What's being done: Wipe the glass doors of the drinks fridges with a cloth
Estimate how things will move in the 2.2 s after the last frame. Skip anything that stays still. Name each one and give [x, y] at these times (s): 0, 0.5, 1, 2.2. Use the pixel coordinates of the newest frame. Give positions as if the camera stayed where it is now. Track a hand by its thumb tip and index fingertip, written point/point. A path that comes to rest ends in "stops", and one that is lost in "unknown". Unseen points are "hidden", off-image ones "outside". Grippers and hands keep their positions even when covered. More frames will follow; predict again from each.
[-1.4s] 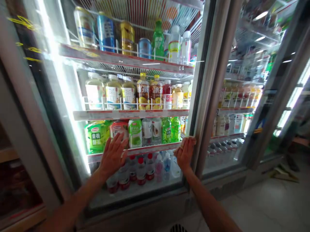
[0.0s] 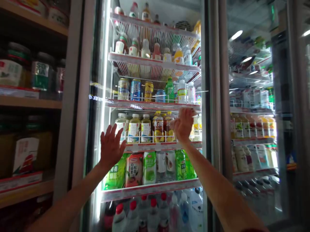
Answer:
small beige cleaning cloth: [181, 119] [157, 127] [157, 128] [113, 89]
left hand: [126, 140]/[125, 128] [165, 129]/[164, 116] [156, 124]/[163, 116] [123, 104]/[125, 91]
right hand: [179, 121]/[184, 109] [179, 128]/[179, 117] [183, 127]/[183, 119] [182, 129]/[183, 120]

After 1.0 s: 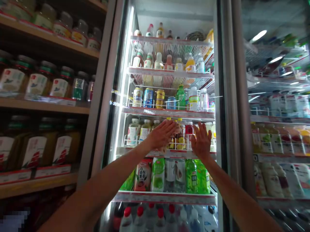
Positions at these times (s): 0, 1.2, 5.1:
small beige cleaning cloth: [165, 134] [128, 98] [194, 153]
left hand: [165, 130]/[172, 122] [136, 111]/[138, 99] [144, 157]/[140, 143]
right hand: [192, 135]/[193, 126] [192, 136]/[193, 127] [191, 159]/[195, 146]

